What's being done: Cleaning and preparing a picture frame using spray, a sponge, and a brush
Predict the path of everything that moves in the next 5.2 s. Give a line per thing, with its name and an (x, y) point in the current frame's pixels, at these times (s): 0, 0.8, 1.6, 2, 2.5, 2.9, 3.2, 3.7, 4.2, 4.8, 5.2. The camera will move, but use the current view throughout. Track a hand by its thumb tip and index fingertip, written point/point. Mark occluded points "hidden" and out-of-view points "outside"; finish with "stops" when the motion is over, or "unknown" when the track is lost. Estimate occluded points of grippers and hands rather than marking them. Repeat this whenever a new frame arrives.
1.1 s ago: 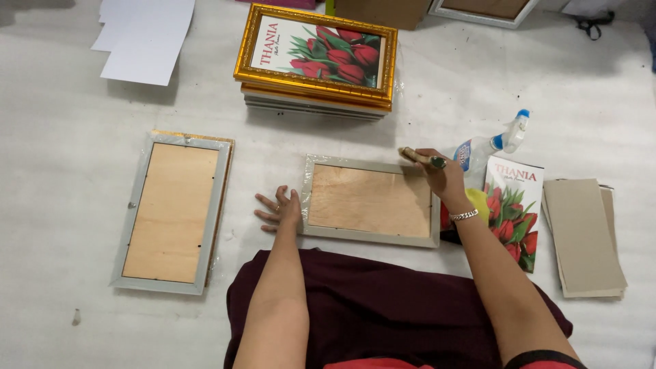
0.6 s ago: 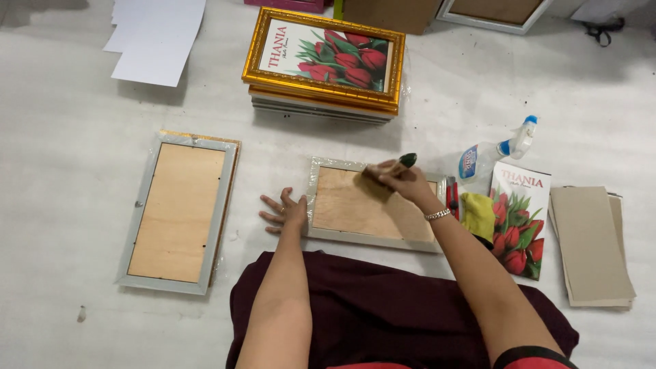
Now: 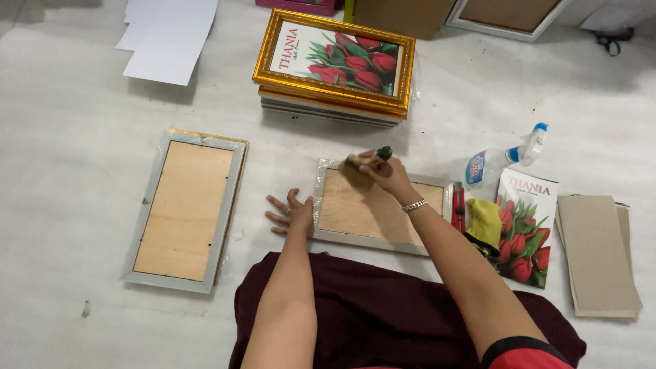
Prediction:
paintbrush with green-tipped handle: (365, 161) (338, 157) (389, 184) (389, 197) (365, 208) (424, 223) (439, 228) (391, 227) (419, 238) (397, 232) (421, 172)
left hand: (308, 198)/(294, 191) (301, 189)/(294, 191) (302, 190)/(294, 193) (299, 188)/(293, 191) (297, 189)/(292, 192) (298, 190)/(293, 193) (299, 189)/(294, 192) (299, 189)/(294, 192) (299, 190)/(294, 193) stops
right hand: (354, 166)/(362, 162) (325, 160)/(330, 143) (385, 184)/(392, 171) (382, 196)/(389, 188) (354, 207)/(364, 192) (416, 225)/(424, 213) (420, 230)/(431, 217) (382, 232)/(388, 213) (424, 242)/(422, 226) (400, 237)/(393, 224) (413, 182)/(414, 167)

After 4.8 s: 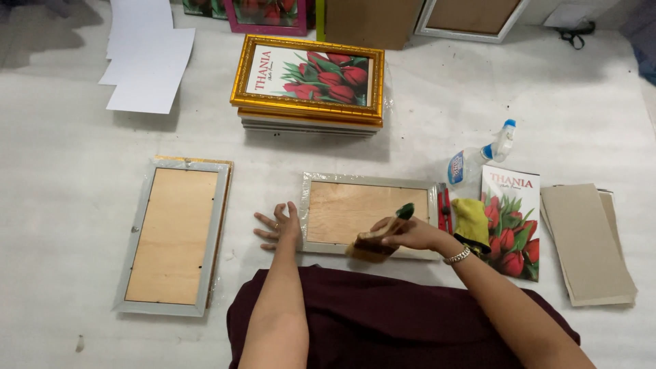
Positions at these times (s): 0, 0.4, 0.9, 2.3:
paintbrush with green-tipped handle: (380, 234) (400, 174) (368, 163) (407, 158)
right hand: (383, 239)/(376, 227) (392, 184)/(393, 170) (357, 174)/(365, 172) (404, 164)/(403, 154)

